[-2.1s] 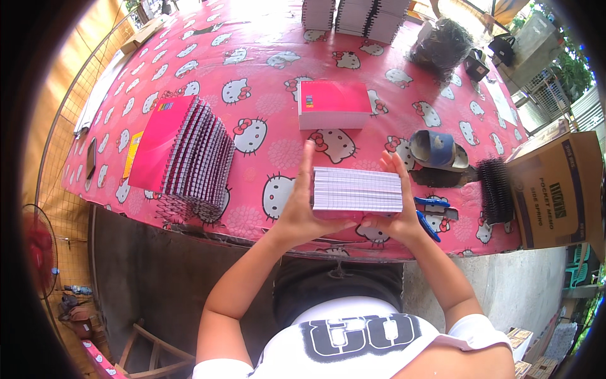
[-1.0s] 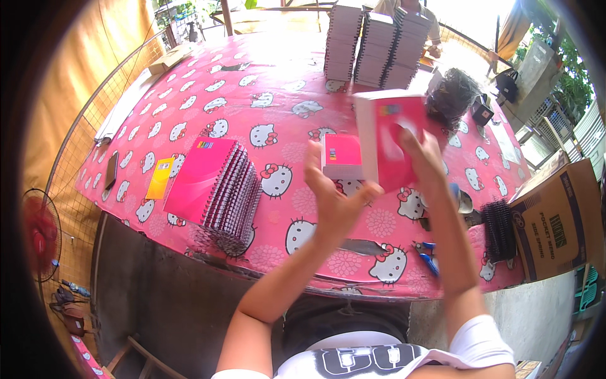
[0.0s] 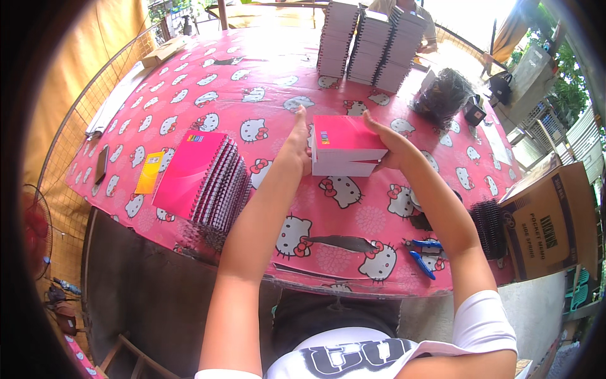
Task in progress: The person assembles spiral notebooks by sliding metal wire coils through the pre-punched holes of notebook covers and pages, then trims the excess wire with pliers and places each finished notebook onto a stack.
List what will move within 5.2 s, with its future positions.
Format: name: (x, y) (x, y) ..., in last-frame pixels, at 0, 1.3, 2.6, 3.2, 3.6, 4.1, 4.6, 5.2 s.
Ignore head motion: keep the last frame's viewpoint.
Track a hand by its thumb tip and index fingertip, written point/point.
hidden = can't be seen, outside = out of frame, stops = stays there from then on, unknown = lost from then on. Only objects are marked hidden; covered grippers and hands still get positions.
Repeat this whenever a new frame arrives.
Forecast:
stack of unbound pink notebooks: (348, 138) (366, 184) (361, 222) stops
stack of unbound pink notebooks: (345, 169) (358, 221) (344, 244) stops
pink notebook: (348, 133) (368, 179) (332, 228) (331, 223) (350, 202) (357, 208) (356, 201) (353, 203)
black wire coil: hidden hidden hidden hidden hidden hidden (476, 213) (442, 213)
left hand: (301, 104)/(323, 134) (325, 156)/(308, 171) (281, 222)/(283, 202) (300, 218)/(286, 193) (325, 190)/(317, 155) (341, 206)/(333, 167) (381, 200)/(378, 192) (383, 205)/(375, 192)
right hand: (373, 105)/(357, 132) (392, 157)/(373, 175) (330, 230)/(312, 219) (335, 217)/(316, 203) (376, 224)/(384, 197) (368, 213)/(379, 194) (471, 220)/(480, 219) (435, 209)/(439, 194)

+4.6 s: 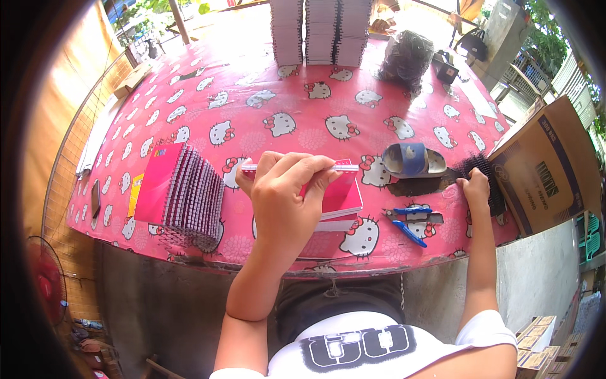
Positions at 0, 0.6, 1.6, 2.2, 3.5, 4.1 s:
pink notebook: (308, 176) (306, 179) (311, 177) (310, 182) (331, 173) (325, 172)
black wire coil: (466, 172) (413, 174) (366, 167) (349, 169) (356, 160) (337, 159)
blue slide sandal: (414, 161) (414, 161) (414, 161) (414, 161) (369, 112) (325, 121)
left hand: (334, 171)/(329, 163) (338, 175)/(327, 163) (334, 180)/(327, 164) (331, 180)/(329, 164) (327, 163)/(307, 146) (287, 170)/(272, 141)
right hand: (461, 180)/(471, 178) (405, 171)/(405, 154) (352, 173)/(357, 161) (346, 171)/(353, 163) (383, 134)/(377, 113) (351, 136)/(337, 109)

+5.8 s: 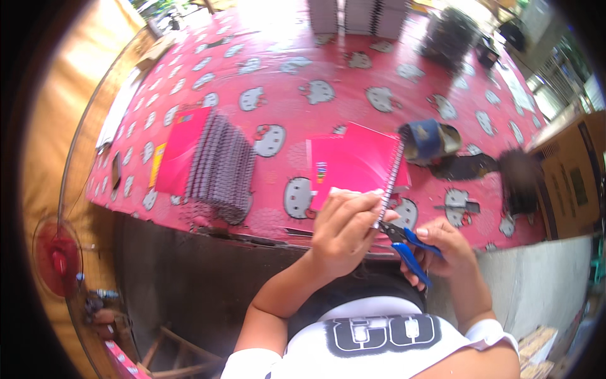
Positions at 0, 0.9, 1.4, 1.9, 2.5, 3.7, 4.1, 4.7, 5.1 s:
pink notebook: (365, 169) (180, 148) stops
pink notebook: hidden (353, 164) (362, 162) (377, 156) (365, 146) (363, 145) (384, 152) (382, 149) (372, 154)
black wire coil: (392, 178) (157, 140) (157, 140) hidden hidden hidden hidden hidden hidden
black wire coil: hidden hidden (504, 171) (449, 158) (435, 149) (413, 137) (425, 149) (420, 136) (394, 131)
blue slide sandal: (430, 141) (430, 141) (430, 141) (430, 141) (430, 141) hidden (428, 135) (460, 79) (416, 77)
blue-handled pliers: (409, 246) (435, 217) stops
left hand: (380, 212)/(374, 208) (172, 152)/(161, 131) (370, 144)/(367, 127) (391, 152)/(388, 141) (397, 141)/(387, 126) (385, 142)/(381, 131) (389, 145)/(377, 124) (377, 132)/(355, 112) (336, 135)/(322, 104)
right hand: (416, 255)/(400, 244) (502, 164)/(507, 166) (502, 153)/(504, 147) (432, 157)/(431, 137) (425, 146)/(417, 136) (408, 135)/(409, 129) (449, 155)/(446, 132) (440, 111)/(434, 89) (415, 110)/(399, 81)

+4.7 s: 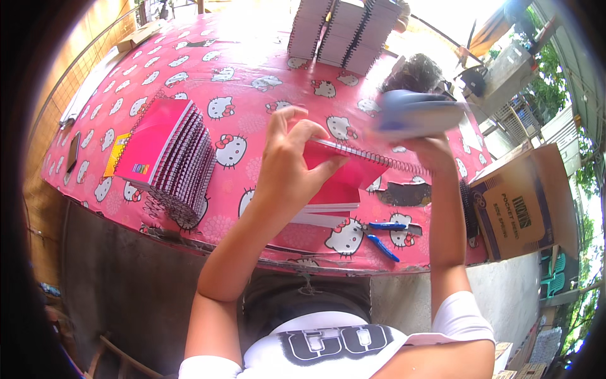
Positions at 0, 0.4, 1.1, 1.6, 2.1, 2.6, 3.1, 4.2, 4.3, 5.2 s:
pink notebook: (343, 167) (332, 171) (314, 170) (317, 177) (138, 137) (152, 136) stops
pink notebook: hidden hidden hidden hidden (317, 186) (317, 186) (315, 184) (288, 185) (287, 183) (322, 166)
black wire coil: (377, 159) (354, 153) (343, 167) (346, 179) (157, 132) hidden hidden hidden hidden hidden
black wire coil: hidden hidden hidden hidden hidden hidden (445, 205) (286, 202) (286, 200) (366, 188)
blue slide sandal: (417, 116) (379, 110) (385, 171) stops
blue-handled pliers: (382, 236) (382, 236) (381, 236) (352, 243) (374, 243) stops
left hand: (338, 153)/(323, 132) (302, 151)/(293, 121) (328, 211)/(332, 203) (322, 213)/(327, 206) (159, 70)/(171, 68) (235, 108)/(245, 77) (323, 164)/(323, 154) (332, 165)/(335, 156) (332, 166)/(335, 155) (341, 157)/(344, 145)
right hand: (394, 142)/(392, 122) (373, 138)/(363, 111) (376, 249)/(385, 223) (362, 237)/(340, 239) (400, 227)/(407, 208) (447, 198)/(453, 198) (456, 191)/(461, 190) (299, 197)/(278, 194) (300, 196)/(279, 193) (346, 201)/(356, 168)

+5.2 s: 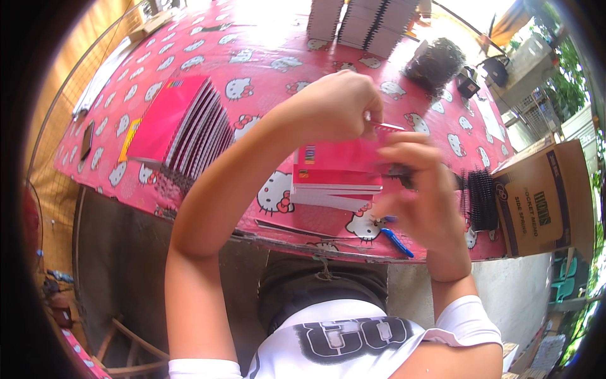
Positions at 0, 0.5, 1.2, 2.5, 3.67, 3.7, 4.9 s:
pink notebook: (346, 147) (349, 144) (346, 145) (351, 150) (362, 140) (363, 140) (334, 162)
black wire coil: (393, 171) (404, 170) (410, 151) (396, 150) (396, 140) (393, 138) (363, 163)
blue slide sandal: (413, 154) (413, 154) (413, 154) (413, 154) (418, 104) (389, 101) (399, 152)
blue-handled pliers: (392, 234) (392, 234) (392, 234) (392, 234) (392, 234) (392, 234) (382, 222)
left hand: (365, 138)/(369, 126) (369, 143)/(368, 123) (373, 140)/(366, 125) (370, 150)/(364, 133) (350, 125)/(335, 103) (348, 124)/(335, 103) (350, 202)/(353, 192)
right hand: (371, 184)/(383, 149) (382, 184)/(395, 132) (399, 148)/(400, 140) (409, 136)/(411, 130) (407, 123)/(397, 96) (405, 120)/(396, 94) (377, 240)/(389, 206)

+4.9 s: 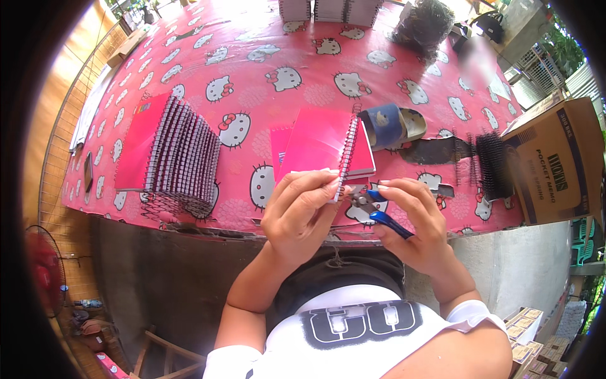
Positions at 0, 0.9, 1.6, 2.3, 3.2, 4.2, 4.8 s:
pink notebook: (319, 150) (146, 139) (137, 139) stops
pink notebook: hidden (328, 150) (308, 148) (328, 132) (322, 140) (330, 140) (337, 143)
black wire coil: (348, 147) (127, 125) (118, 140) stops
black wire coil: hidden hidden hidden hidden (445, 141) (403, 141) (388, 133)
blue-handled pliers: (379, 208) (404, 203) (408, 209) stops
left hand: (341, 191)/(339, 181) (109, 160)/(113, 169) (124, 296)/(94, 267) (286, 138)/(267, 94) (350, 135)/(347, 127) (351, 138)/(344, 125) (350, 140)/(343, 129)
right hand: (377, 227)/(384, 190) (401, 206)/(409, 184) (307, 180)/(288, 171) (350, 154)/(337, 126) (442, 134)/(439, 122) (387, 140)/(392, 123) (374, 133)/(383, 125)

